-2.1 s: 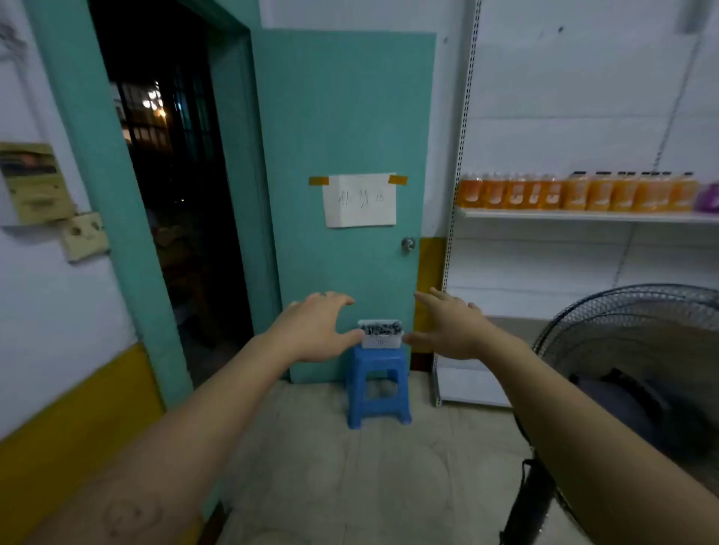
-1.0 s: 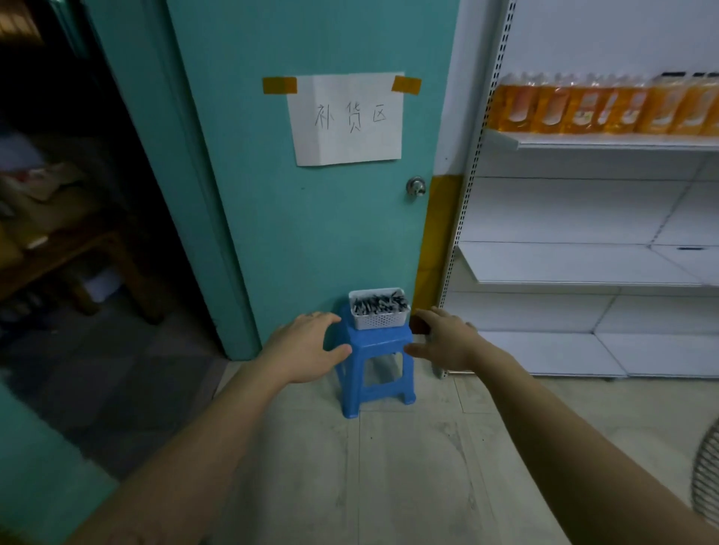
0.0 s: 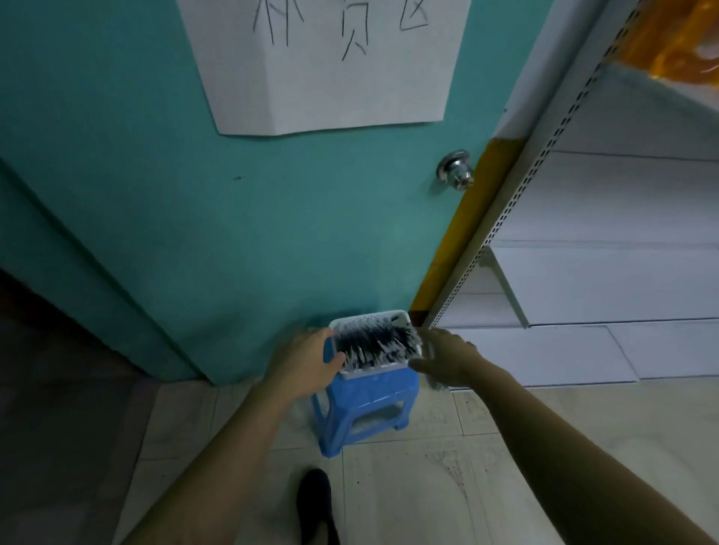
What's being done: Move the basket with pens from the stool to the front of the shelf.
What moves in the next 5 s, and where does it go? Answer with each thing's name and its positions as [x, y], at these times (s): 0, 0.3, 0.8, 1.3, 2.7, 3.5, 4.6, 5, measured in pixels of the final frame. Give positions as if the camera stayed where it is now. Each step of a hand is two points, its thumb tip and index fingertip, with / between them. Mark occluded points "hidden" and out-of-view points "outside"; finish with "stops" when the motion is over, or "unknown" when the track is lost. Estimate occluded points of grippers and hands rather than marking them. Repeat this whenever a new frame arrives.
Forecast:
white plastic basket of pens: [375, 343] [375, 343] [375, 343] [374, 344] [297, 334] outside hidden hidden
left hand: [343, 349]/[332, 331] [340, 332]/[330, 318] [351, 332]/[337, 328] [349, 341]/[347, 341] [242, 352]/[247, 375] outside unknown
right hand: [405, 362]/[415, 328] [397, 357]/[408, 341] [409, 329]/[419, 324] [406, 332]/[415, 333] [333, 291]/[341, 296] outside unknown

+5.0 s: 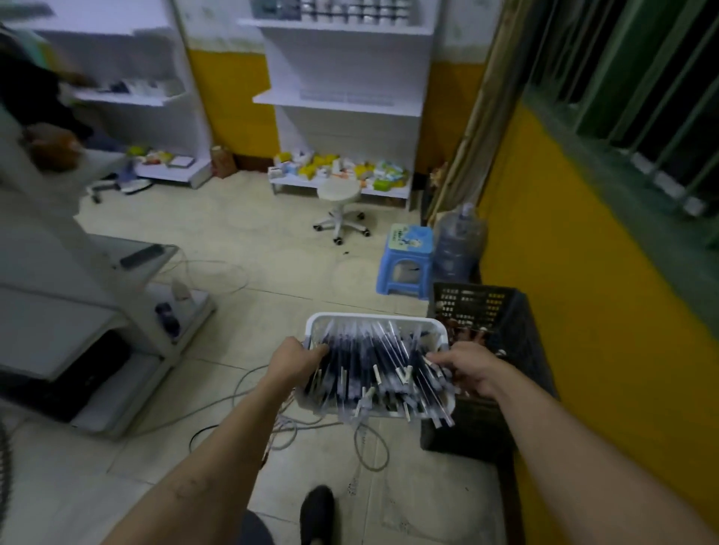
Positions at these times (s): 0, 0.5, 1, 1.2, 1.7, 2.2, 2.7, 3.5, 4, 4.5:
white plastic basket of pens: [377, 369] [321, 267] [310, 210] [309, 185] [305, 145] [314, 125] [332, 114] [333, 120] [350, 123] [351, 146]
left hand: [326, 346]/[310, 359] [273, 255]/[271, 271] [273, 199]/[271, 210] [274, 180]/[275, 184] [276, 143]/[277, 146] [291, 123]/[292, 124] [310, 112]/[311, 115] [318, 114]/[315, 121] [332, 117]/[332, 121] [337, 140]/[336, 144]
right hand: [422, 361]/[430, 366] [354, 259]/[362, 268] [352, 209]/[347, 207] [347, 183]/[345, 182] [335, 144]/[331, 140] [339, 126]/[335, 122] [354, 115]/[353, 111] [352, 120]/[352, 118] [369, 126]/[367, 124] [368, 147]/[366, 148]

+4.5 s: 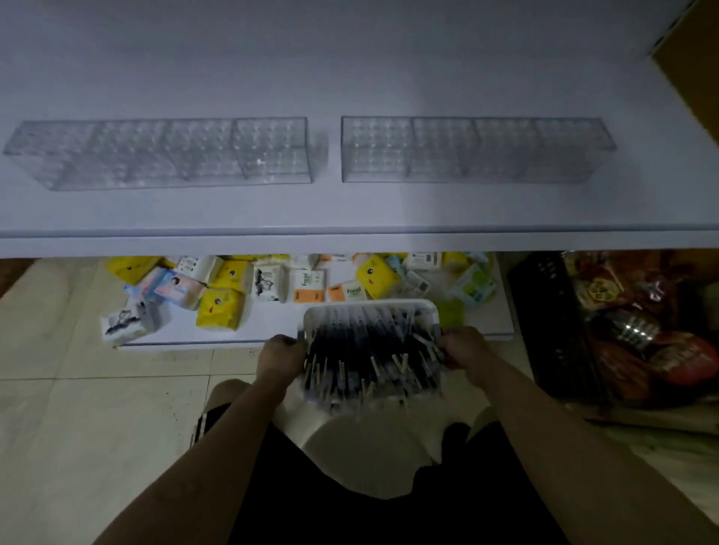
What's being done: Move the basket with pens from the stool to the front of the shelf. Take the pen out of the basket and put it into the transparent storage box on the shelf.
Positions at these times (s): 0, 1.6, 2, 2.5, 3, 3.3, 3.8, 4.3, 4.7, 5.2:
white plastic basket of pens: [372, 353] [338, 391] [337, 408] [345, 395] [340, 379] stops
black pen with clear cap and beige end: hidden hidden hidden hidden hidden hidden hidden hidden [320, 352] [264, 337]
black pen with clear cap and beige end: hidden hidden hidden hidden hidden hidden hidden hidden [338, 357] [290, 331]
left hand: [304, 331]/[307, 361] [301, 379]/[302, 387] [303, 387]/[302, 398] [305, 387]/[305, 395] [309, 379]/[311, 380] [308, 378]/[304, 375] [314, 382]/[313, 378] [315, 378]/[314, 381] [320, 357]/[316, 357] [269, 328]/[267, 322]
right hand: [439, 338]/[434, 346] [384, 369]/[380, 379] [380, 397]/[377, 402] [376, 381]/[377, 387] [377, 382]/[376, 382] [374, 372]/[374, 375] [356, 381]/[361, 379] [355, 388]/[357, 392] [337, 368]/[342, 371] [294, 334]/[296, 337]

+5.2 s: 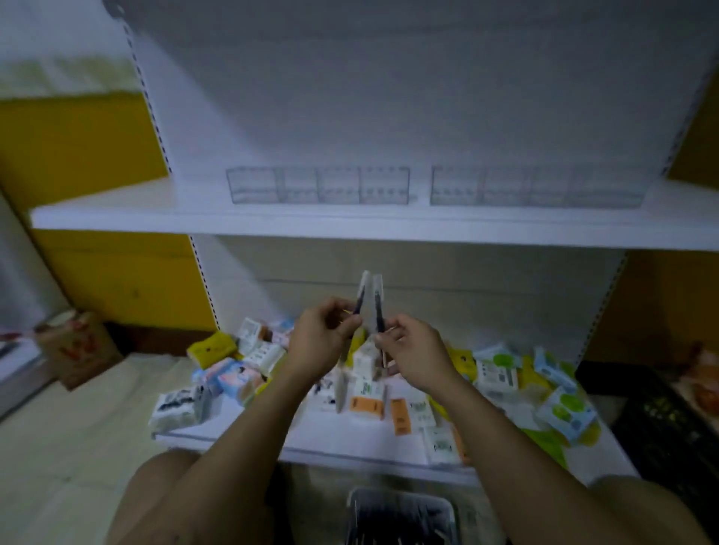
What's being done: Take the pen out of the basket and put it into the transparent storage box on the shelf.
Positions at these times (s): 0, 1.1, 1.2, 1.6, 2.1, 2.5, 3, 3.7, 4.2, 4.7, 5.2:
black pen with clear cap and beige end: [357, 309] [237, 111] [236, 119] [238, 123] [236, 125] [246, 147] [243, 156] stops
black pen with clear cap and beige end: [380, 315] [260, 106] [254, 115] [251, 123] [249, 144] [252, 153] stops
left hand: [358, 318]/[357, 313] [241, 102]/[234, 97] [240, 111]/[234, 106] [241, 118]/[237, 114] [241, 117]/[235, 115] [253, 142]/[246, 140] [248, 156]/[243, 154] [297, 278]/[302, 258] [368, 467]/[372, 445] [371, 543]/outside outside
right hand: [377, 337]/[380, 336] [254, 109]/[262, 109] [247, 115]/[256, 115] [246, 124]/[255, 122] [245, 149]/[252, 147] [244, 164]/[254, 159] [246, 164]/[258, 165] [314, 273]/[330, 242] [395, 481]/[406, 483] outside outside/[408, 542]

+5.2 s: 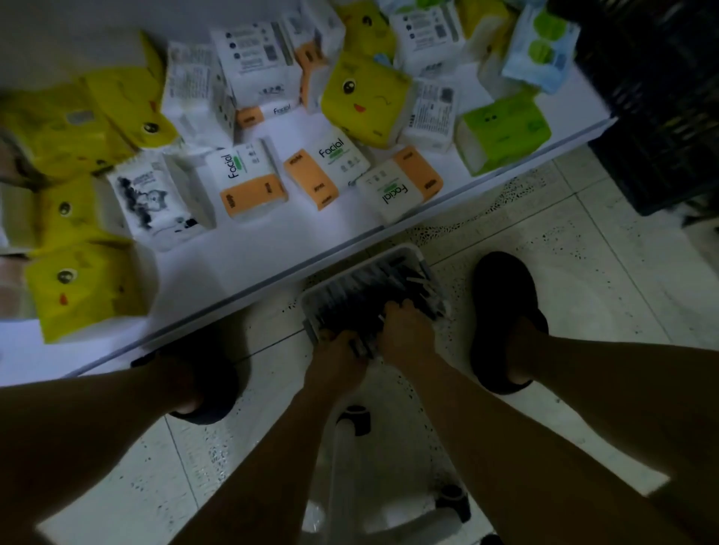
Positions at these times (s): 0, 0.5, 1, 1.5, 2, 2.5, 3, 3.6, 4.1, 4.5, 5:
black pen with clear cap and beige end: hidden hidden [346, 340] [339, 318] hidden hidden hidden hidden hidden hidden hidden
black pen with clear cap: hidden hidden [387, 327] [383, 298] hidden hidden hidden hidden hidden hidden hidden
left hand: [363, 355]/[357, 336] [355, 326]/[338, 330] [352, 328]/[342, 339] [336, 348]/[352, 345] unknown
right hand: [383, 328]/[387, 307] [390, 326]/[398, 330] [386, 335]/[389, 339] [382, 341]/[388, 351] unknown

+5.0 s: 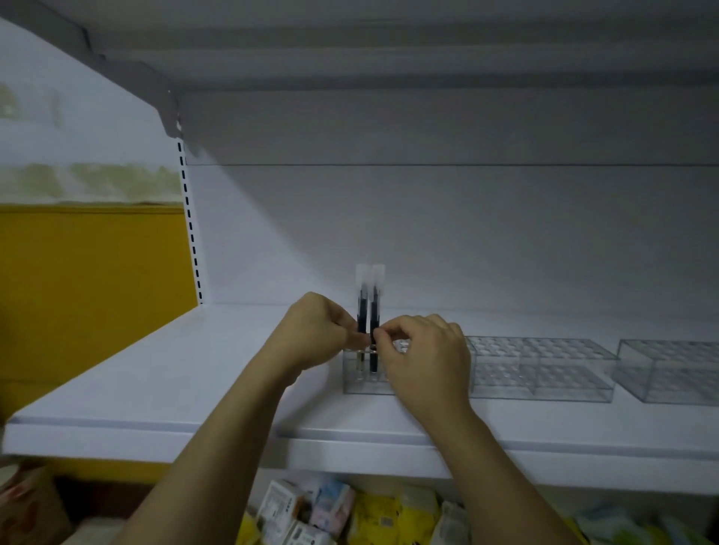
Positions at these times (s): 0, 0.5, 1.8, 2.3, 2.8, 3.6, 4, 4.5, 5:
black pen with clear cap and beige end: hidden hidden hidden hidden hidden outside outside outside [406, 357]
black pen with clear cap: hidden hidden hidden hidden hidden outside outside outside [456, 382]
left hand: [371, 336]/[364, 337] [368, 333]/[353, 317] outside outside outside outside outside outside [407, 368]/[405, 349]
right hand: [379, 330]/[380, 337] [379, 323]/[383, 319] outside outside outside outside outside outside [452, 390]/[450, 380]

